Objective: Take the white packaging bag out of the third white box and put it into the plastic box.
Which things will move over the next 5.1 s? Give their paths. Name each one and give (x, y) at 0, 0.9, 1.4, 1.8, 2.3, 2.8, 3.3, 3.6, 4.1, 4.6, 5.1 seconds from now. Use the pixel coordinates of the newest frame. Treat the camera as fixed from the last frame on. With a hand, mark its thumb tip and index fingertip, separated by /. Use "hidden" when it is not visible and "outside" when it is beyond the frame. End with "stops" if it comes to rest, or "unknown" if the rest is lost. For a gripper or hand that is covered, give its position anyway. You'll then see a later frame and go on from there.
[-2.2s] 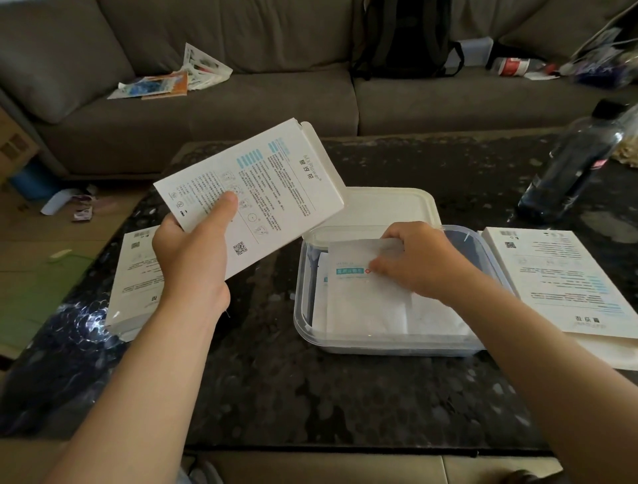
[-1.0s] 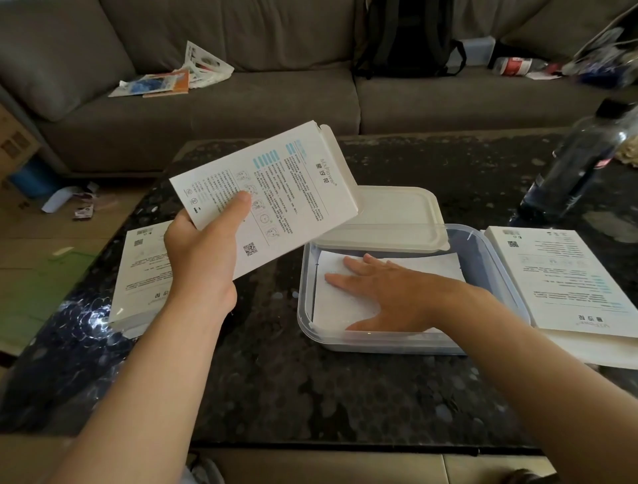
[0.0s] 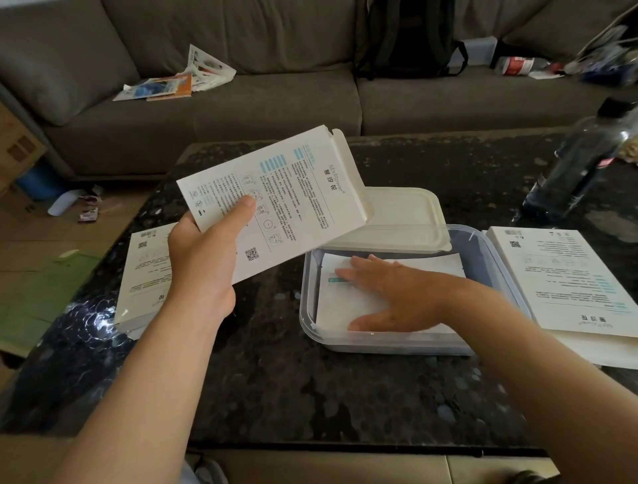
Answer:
white printed cardboard box: (272, 204) (311, 221) (319, 230) (317, 222) (305, 221) (298, 222) (288, 219) stops
white sachet with teal label: hidden hidden hidden hidden (410, 212) (420, 190) (448, 196) (441, 238) (444, 281) stops
left hand: (250, 200)/(237, 189) (286, 214)/(282, 201) (296, 220)/(289, 207) (296, 216)/(288, 201) (280, 214)/(275, 201) (276, 211)/(268, 198) (267, 208)/(257, 197) stops
right hand: (349, 321)/(335, 265) (386, 213)/(382, 205) (376, 226)/(363, 221) (370, 219)/(405, 222) (405, 190)/(419, 202) (444, 153)/(454, 169) (488, 139)/(472, 142) (445, 205)/(439, 205) (440, 231)/(437, 234) (446, 241)/(441, 229) (448, 249)/(450, 225)

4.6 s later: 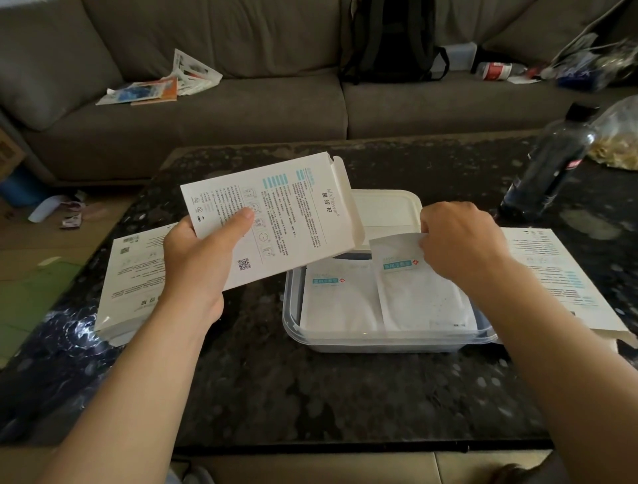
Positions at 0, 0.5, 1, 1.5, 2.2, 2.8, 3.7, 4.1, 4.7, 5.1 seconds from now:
white printed cardboard box: (271, 220) (270, 219) (272, 220) (274, 222) (274, 221) (292, 224) (301, 232) (294, 226) (271, 219) (245, 210)
white sachet with teal label: (422, 282) (419, 282) (415, 294) stops
white sachet with teal label: hidden hidden hidden hidden hidden hidden hidden (386, 216) (393, 202) (408, 193)
left hand: (249, 212)/(238, 202) (247, 212)/(237, 202) (250, 211)/(240, 201) (251, 212)/(242, 201) (251, 212)/(241, 203) (264, 216)/(263, 204) (280, 223)/(274, 207) (271, 219)/(265, 204) (247, 212)/(239, 199) (223, 203)/(210, 195)
right hand: (426, 241)/(421, 229) (428, 249)/(429, 225) (383, 324)/(375, 268) (387, 331)/(380, 267) (389, 330)/(382, 261) (381, 214)/(376, 209) (361, 231)/(345, 222) (354, 221)/(377, 220) (411, 163)/(407, 175) (440, 160)/(454, 133)

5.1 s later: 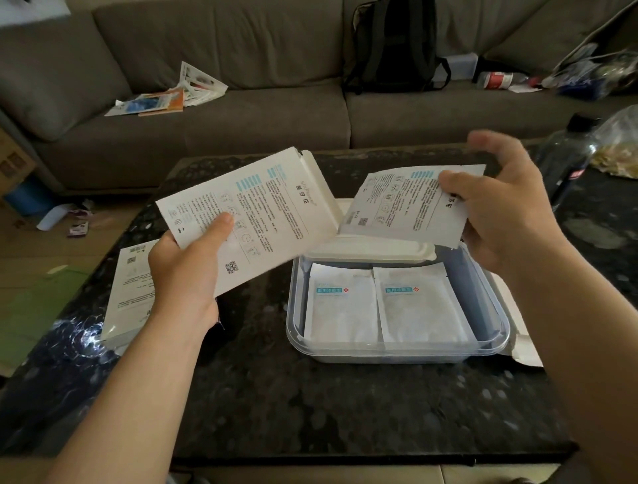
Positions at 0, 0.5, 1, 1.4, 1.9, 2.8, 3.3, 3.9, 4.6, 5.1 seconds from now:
white printed cardboard box: (250, 221) (227, 206) (231, 205) (235, 205) (240, 207) (247, 211) (268, 216) (286, 227) (291, 228) (294, 232)
white sachet with teal label: (411, 205) (385, 239) (363, 283) (349, 294) (346, 302) stops
left hand: (229, 215)/(216, 207) (209, 207)/(192, 201) (211, 207)/(194, 198) (215, 206)/(200, 197) (218, 207)/(204, 199) (227, 211)/(211, 201) (241, 214)/(232, 202) (260, 220)/(256, 207) (264, 222)/(257, 207) (269, 226)/(261, 212)
right hand: (442, 172)/(456, 146) (396, 222)/(386, 215) (373, 251)/(371, 241) (363, 278)/(366, 262) (325, 300)/(336, 252) (326, 337)/(317, 280) (385, 204)/(377, 201) (373, 213)/(371, 209) (360, 223)/(354, 218) (360, 228)/(377, 234)

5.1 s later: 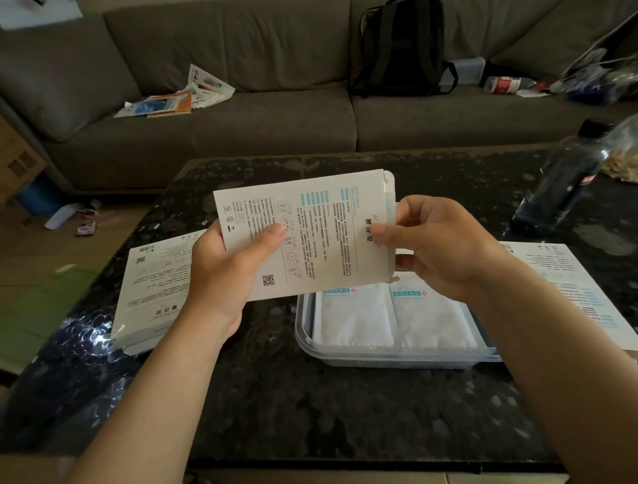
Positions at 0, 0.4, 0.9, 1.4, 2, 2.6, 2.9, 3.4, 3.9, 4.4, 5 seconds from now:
white printed cardboard box: (304, 234) (296, 235) (280, 230) (266, 223) (268, 221) (273, 222) (277, 224) (277, 225) (287, 231) (307, 236) (317, 244)
white sachet with teal label: hidden (394, 229) (410, 209) (426, 263) (422, 272) (428, 306) (429, 308) (428, 307) (429, 308) (431, 314) (431, 314)
left hand: (279, 228)/(271, 214) (270, 226)/(261, 213) (258, 221)/(245, 210) (248, 216)/(230, 208) (250, 217)/(233, 207) (255, 217)/(236, 208) (259, 218)/(241, 210) (261, 220)/(245, 210) (268, 224)/(256, 213) (283, 228)/(277, 216) (294, 238)/(288, 221)
right hand: (370, 231)/(388, 238) (387, 215)/(391, 223) (429, 177)/(437, 181) (428, 217)/(418, 230) (424, 228)/(421, 228) (442, 267)/(439, 252) (415, 291)/(414, 263) (407, 346)/(396, 275) (404, 344)/(397, 280) (390, 227)/(386, 224) (375, 252)/(355, 231)

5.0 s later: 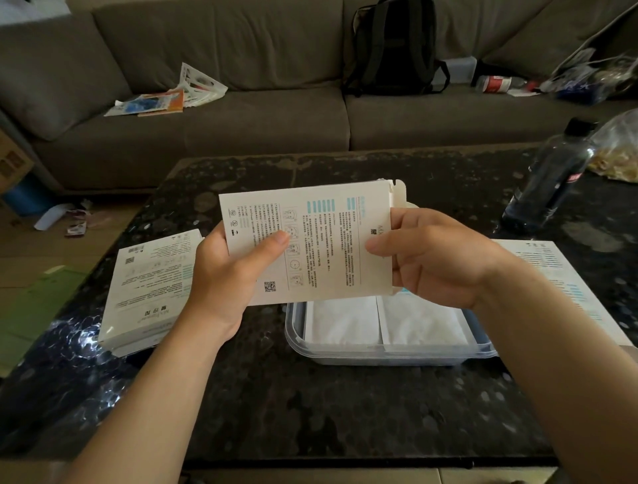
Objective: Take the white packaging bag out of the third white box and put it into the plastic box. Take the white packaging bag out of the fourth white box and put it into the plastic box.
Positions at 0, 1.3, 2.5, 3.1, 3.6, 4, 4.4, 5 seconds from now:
white printed cardboard box: (308, 242) (559, 274) (542, 285) stops
white printed cardboard box: (152, 284) (152, 284) (152, 284) (152, 284) (162, 289) (163, 287) (163, 288) (269, 226)
left hand: (283, 237)/(278, 220) (441, 301)/(422, 268) (416, 335)/(387, 293) (387, 286)/(370, 251) (208, 271)/(170, 246) (215, 286)/(151, 256) (214, 293)/(142, 250) (274, 201)/(267, 198)
right hand: (364, 250)/(344, 230) (614, 318)/(605, 310) (402, 330)/(383, 277) (386, 309)/(372, 265) (315, 273)/(298, 238) (295, 285)/(280, 257) (289, 283)/(275, 256) (280, 243)/(294, 190)

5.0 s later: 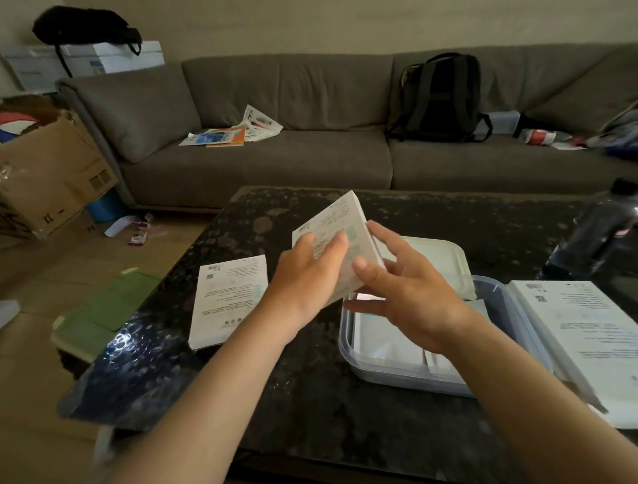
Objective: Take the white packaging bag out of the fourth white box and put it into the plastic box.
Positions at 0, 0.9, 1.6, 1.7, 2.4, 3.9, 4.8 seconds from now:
white printed cardboard box: (337, 250) (369, 299) (359, 293) (358, 294) (339, 293) (334, 291) (350, 283)
left hand: (346, 230)/(334, 226) (418, 366)/(411, 231) (430, 348)/(394, 230) (431, 346)/(395, 230) (412, 331)/(373, 246) (414, 321)/(364, 246) (419, 326)/(379, 223)
right hand: (350, 264)/(360, 223) (405, 262)/(387, 265) (381, 282)/(392, 238) (383, 282)/(393, 238) (391, 276)/(390, 281) (397, 269)/(398, 271) (425, 262)/(418, 271)

